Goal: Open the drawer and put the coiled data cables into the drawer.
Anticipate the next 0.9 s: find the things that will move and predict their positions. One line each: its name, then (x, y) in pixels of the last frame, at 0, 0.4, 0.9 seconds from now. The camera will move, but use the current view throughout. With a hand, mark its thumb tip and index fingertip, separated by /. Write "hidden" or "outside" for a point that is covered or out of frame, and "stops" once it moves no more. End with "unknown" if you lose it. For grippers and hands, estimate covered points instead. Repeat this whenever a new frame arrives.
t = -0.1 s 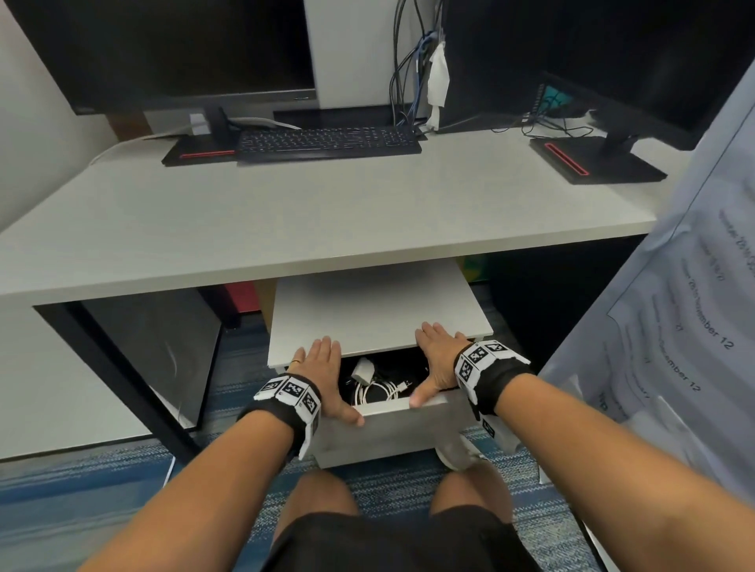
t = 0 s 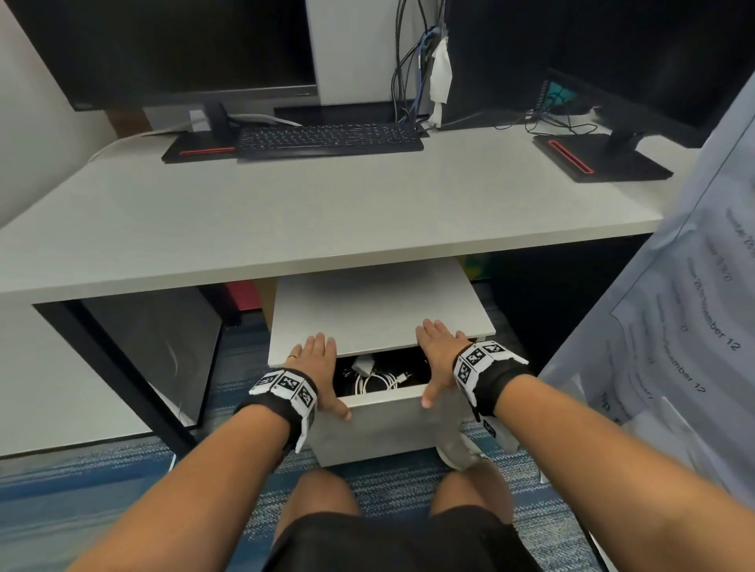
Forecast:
white cabinet top drawer: (383, 414) (374, 378) (372, 370)
left hand: (349, 412)/(330, 334) (321, 363)/(319, 347) (318, 353)/(316, 354)
right hand: (424, 402)/(420, 325) (420, 350)/(421, 334) (424, 344)/(423, 342)

